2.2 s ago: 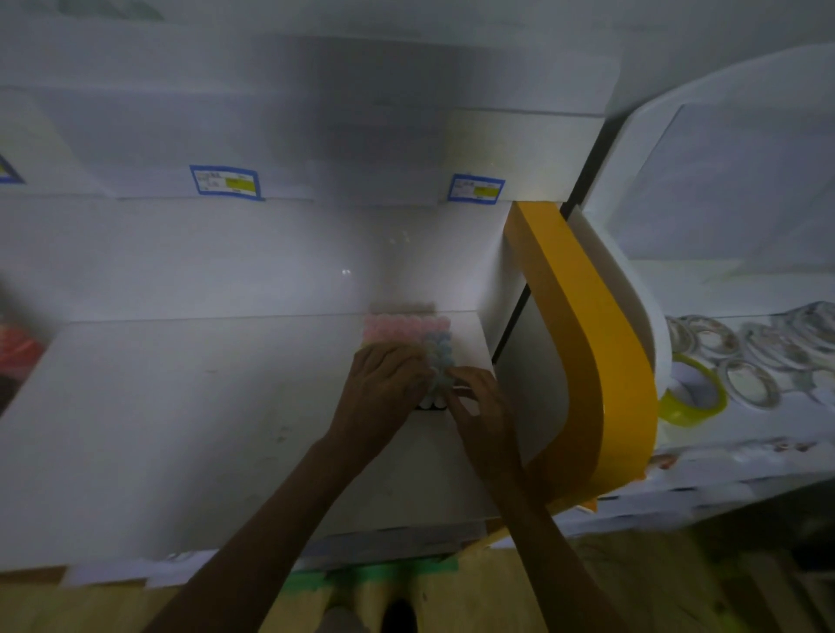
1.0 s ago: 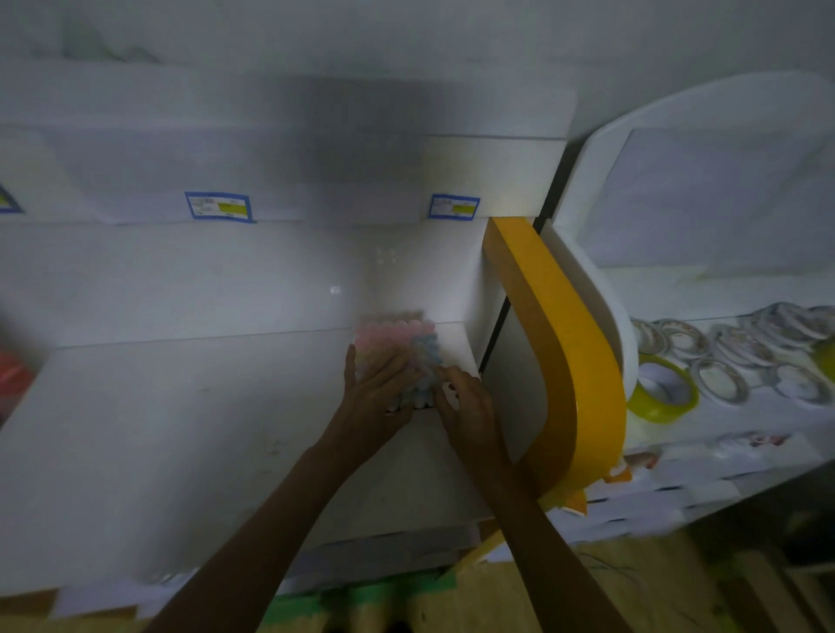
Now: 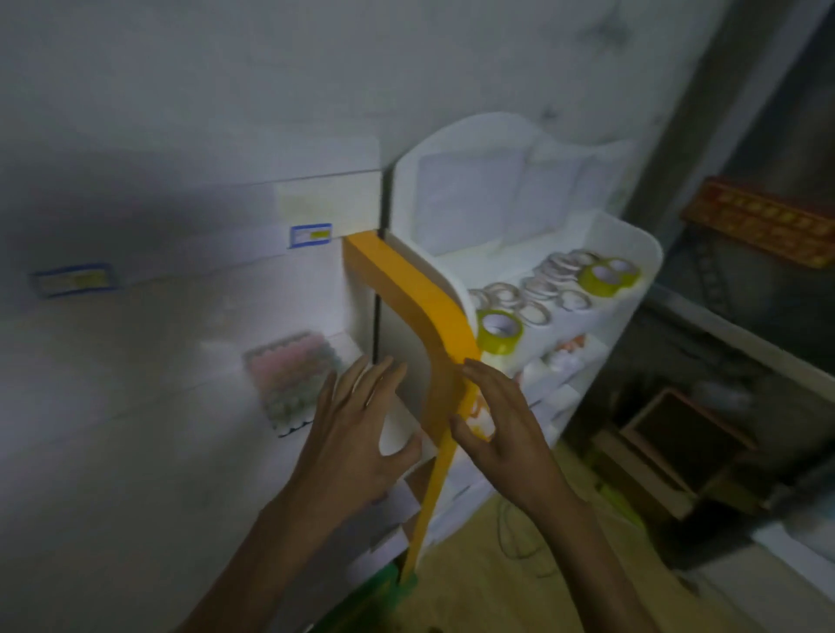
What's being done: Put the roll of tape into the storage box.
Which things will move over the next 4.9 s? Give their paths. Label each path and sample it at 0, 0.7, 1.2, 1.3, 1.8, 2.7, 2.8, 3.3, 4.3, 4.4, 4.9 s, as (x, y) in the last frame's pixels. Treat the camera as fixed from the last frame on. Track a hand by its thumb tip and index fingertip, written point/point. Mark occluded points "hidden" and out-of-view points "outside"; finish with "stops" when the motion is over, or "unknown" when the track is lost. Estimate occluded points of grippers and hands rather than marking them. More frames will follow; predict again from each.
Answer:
thin white tape roll: (532, 312) (532, 312) (532, 312) (532, 312) (532, 312) (562, 290) (562, 289) (515, 399) (60, 548) (56, 520) (117, 485)
thin white tape roll: (573, 300) (573, 300) (573, 300) (573, 300) (573, 300) (588, 263) (580, 257) (551, 295) (187, 448) (184, 438) (209, 438)
left hand: (418, 433)/(401, 367) (625, 387)/(602, 347) (596, 328)/(562, 320) (580, 331)/(551, 320) (559, 326)/(541, 324) (583, 300)/(573, 305) (586, 297)/(576, 303) (554, 414)/(539, 418) (119, 556)/(105, 553) (111, 529)/(97, 532) (131, 510)/(132, 522)
right hand: (449, 412)/(457, 364) (657, 388)/(661, 360) (619, 337)/(618, 320) (614, 328)/(612, 314) (579, 314)/(573, 314) (594, 277)/(599, 275) (589, 272)/(594, 269) (568, 316)/(565, 316) (208, 469)/(208, 469) (200, 461)/(200, 465) (219, 464)/(226, 469)

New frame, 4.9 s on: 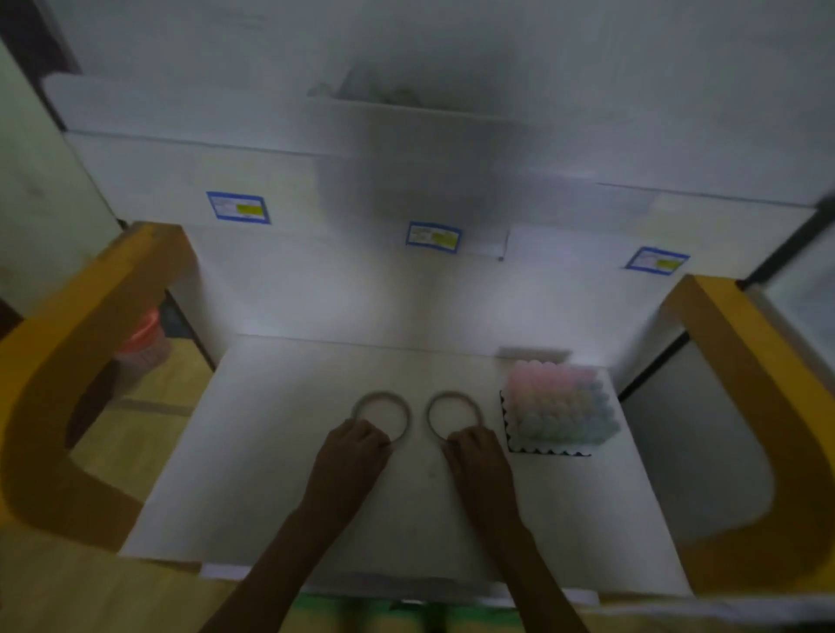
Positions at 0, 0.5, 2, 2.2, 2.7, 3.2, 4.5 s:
left hand: (383, 445)/(377, 452) (408, 454)/(400, 416) outside outside outside outside outside
right hand: (453, 446)/(453, 451) (472, 461)/(483, 429) outside outside outside outside outside

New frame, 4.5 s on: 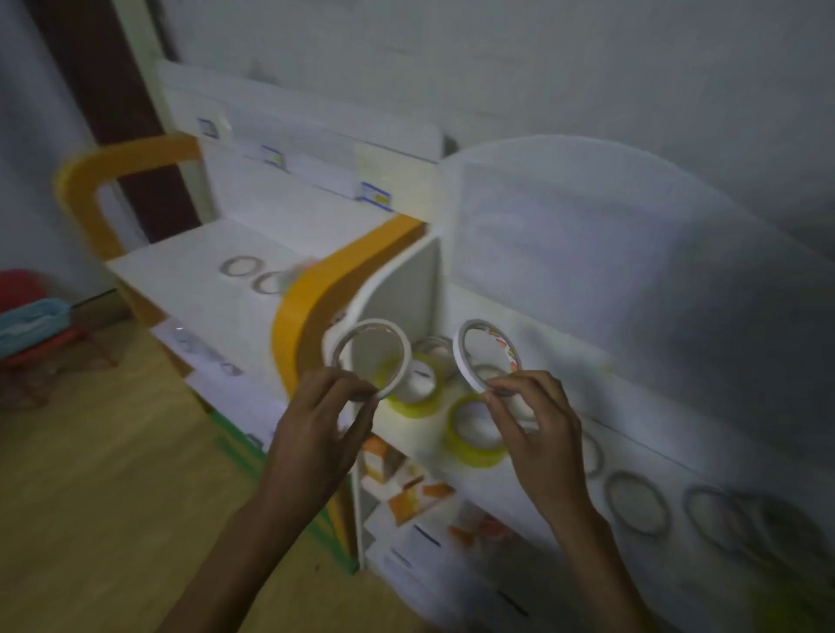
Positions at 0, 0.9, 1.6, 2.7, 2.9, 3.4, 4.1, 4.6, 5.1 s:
thin white tape roll: (370, 359) (46, 299) (189, 234) (236, 262) stops
thin white tape roll: (488, 358) (149, 289) (246, 248) (271, 280) stops
left hand: (372, 401)/(368, 396) (45, 323)/(37, 314) (176, 248)/(172, 242) (209, 269)/(223, 268) (208, 259)/(229, 249) (204, 284)/(242, 265) (370, 502)/(415, 468) (554, 479)/(571, 450) (580, 484)/(578, 461)
right hand: (493, 398)/(492, 394) (139, 305)/(133, 300) (224, 250)/(230, 255) (243, 282)/(253, 281) (236, 272)/(251, 261) (206, 294)/(237, 279) (381, 585)/(445, 583) (620, 548)/(656, 542) (629, 525)/(638, 513)

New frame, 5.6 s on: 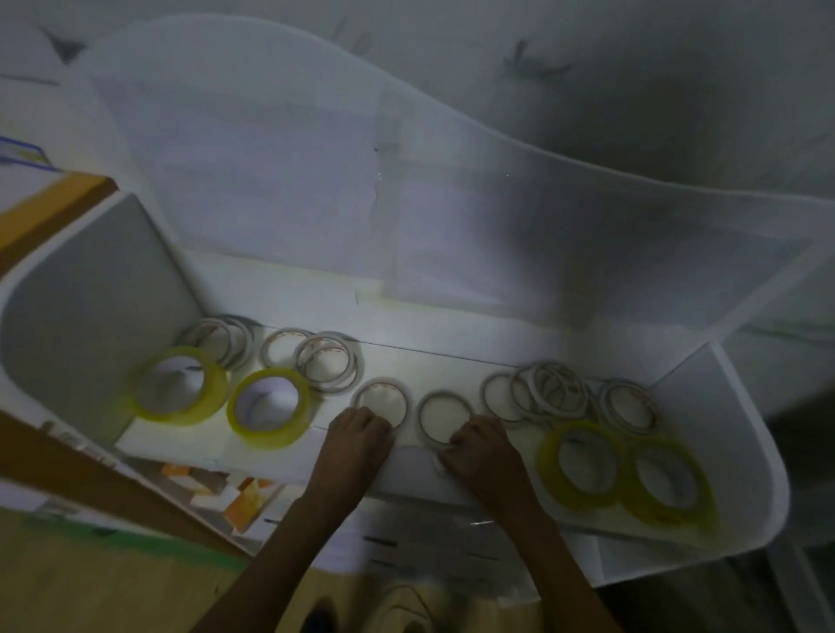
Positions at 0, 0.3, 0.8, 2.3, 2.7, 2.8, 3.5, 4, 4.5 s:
thin white tape roll: (381, 403) (379, 410) (310, 393) outside outside outside outside outside outside
thin white tape roll: (445, 418) (451, 418) (444, 426) outside outside outside outside outside outside
left hand: (387, 437)/(381, 441) (385, 440)/(378, 446) (316, 431)/(312, 429) outside outside outside outside outside outside
right hand: (444, 457)/(451, 461) (450, 453)/(457, 452) (445, 455)/(458, 448) outside outside outside outside outside outside

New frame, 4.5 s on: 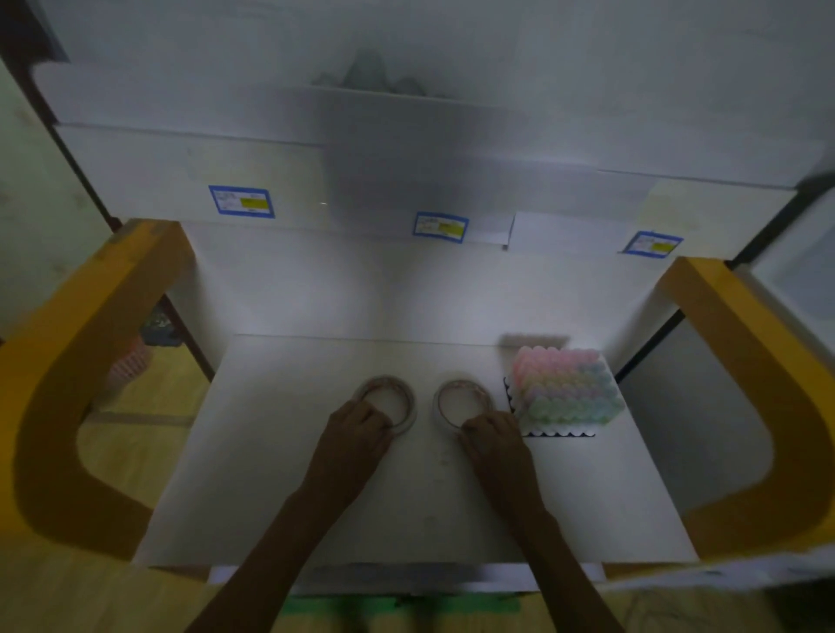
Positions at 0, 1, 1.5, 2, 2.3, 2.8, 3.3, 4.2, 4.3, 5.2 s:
left hand: (388, 433)/(384, 437) outside outside outside outside outside outside outside outside outside
right hand: (465, 433)/(468, 435) outside outside outside outside outside outside outside outside outside

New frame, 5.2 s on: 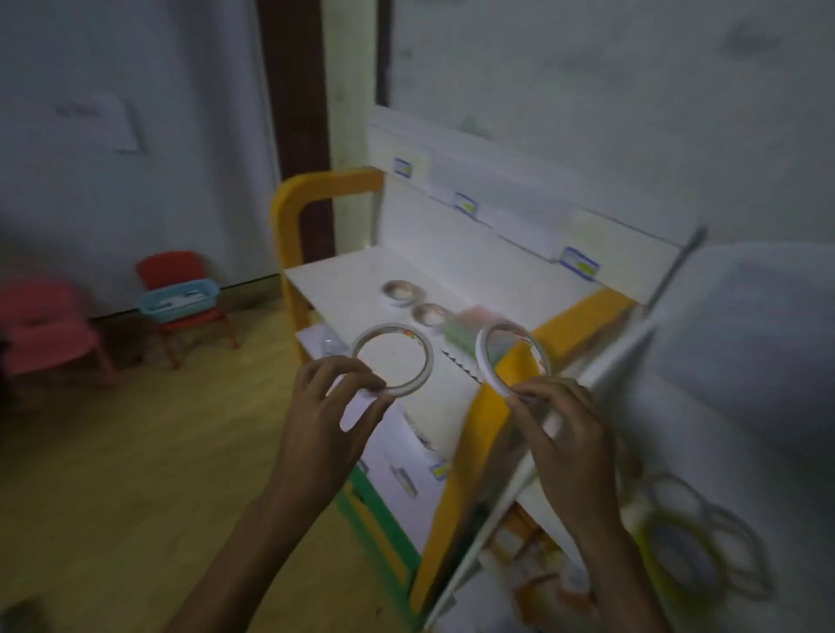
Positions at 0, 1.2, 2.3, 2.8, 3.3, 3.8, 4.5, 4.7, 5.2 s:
thin white tape roll: (391, 360) (375, 261) (406, 306) (407, 304) (407, 304) hidden hidden hidden hidden
thin white tape roll: (513, 360) (417, 277) (430, 318) (434, 313) (434, 313) hidden hidden hidden hidden
left hand: (381, 394)/(370, 385) (361, 255)/(360, 254) (375, 287)/(385, 284) (395, 293)/(417, 283) (415, 443)/(458, 429) outside outside outside outside
right hand: (506, 396)/(505, 395) (405, 280)/(404, 280) (409, 312)/(417, 315) (420, 311)/(445, 303) (438, 503)/(489, 509) outside outside outside outside

